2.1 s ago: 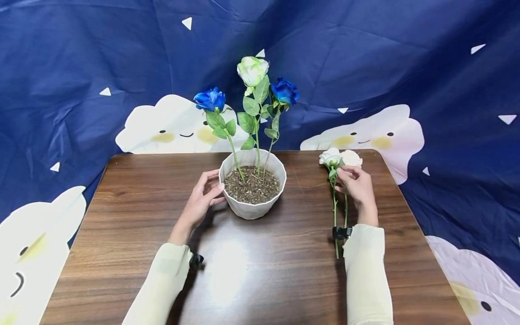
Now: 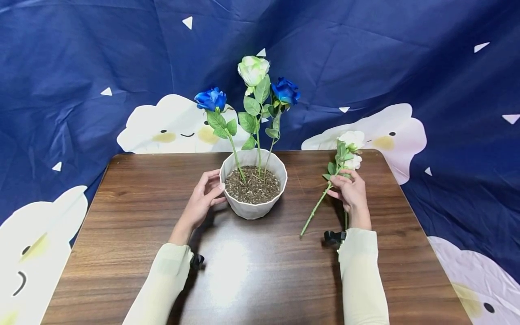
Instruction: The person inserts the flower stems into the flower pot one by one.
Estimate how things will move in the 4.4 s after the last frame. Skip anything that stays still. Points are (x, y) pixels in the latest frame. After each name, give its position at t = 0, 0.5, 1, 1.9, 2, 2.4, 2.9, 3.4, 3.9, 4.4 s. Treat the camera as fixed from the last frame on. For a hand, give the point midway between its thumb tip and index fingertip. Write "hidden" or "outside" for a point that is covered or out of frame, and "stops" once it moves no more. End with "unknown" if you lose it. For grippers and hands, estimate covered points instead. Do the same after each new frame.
white rose: (332, 180) (346, 160) (351, 146) (340, 130) (336, 128) (321, 124) (296, 130) (286, 133) (280, 136) (276, 136)
right hand: (340, 174) (350, 158) (353, 146) (340, 133) (336, 133) (322, 128) (300, 131) (290, 135) (285, 141) (278, 145)

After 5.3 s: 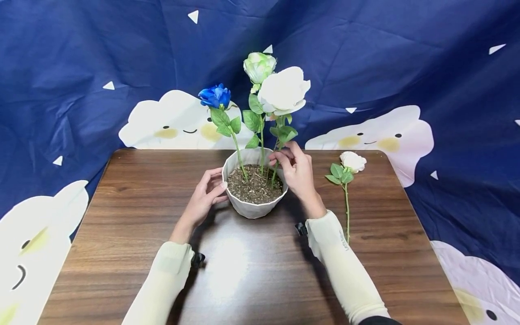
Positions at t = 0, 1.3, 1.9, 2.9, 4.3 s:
right hand: (283, 152) (303, 153) (341, 160) (361, 186) (354, 184)

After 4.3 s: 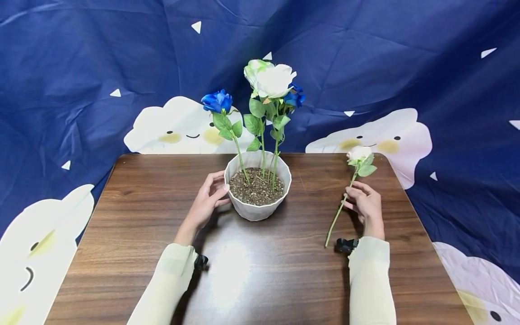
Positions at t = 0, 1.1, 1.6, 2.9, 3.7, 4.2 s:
pale pink rose: (350, 186) (351, 162) (346, 150) (331, 131) (298, 140) (285, 141)
right hand: (354, 185) (355, 161) (349, 149) (326, 139) (292, 150) (284, 148)

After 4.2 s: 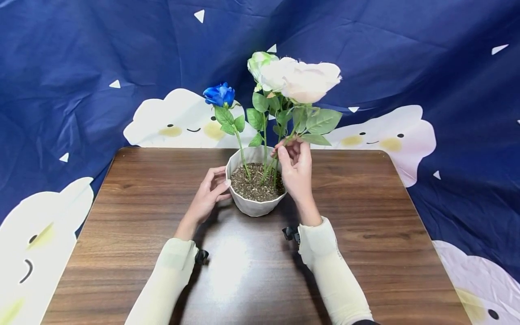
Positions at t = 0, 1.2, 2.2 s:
pale pink rose: (290, 137) (264, 141) (257, 151)
right hand: (288, 144) (267, 149) (262, 156)

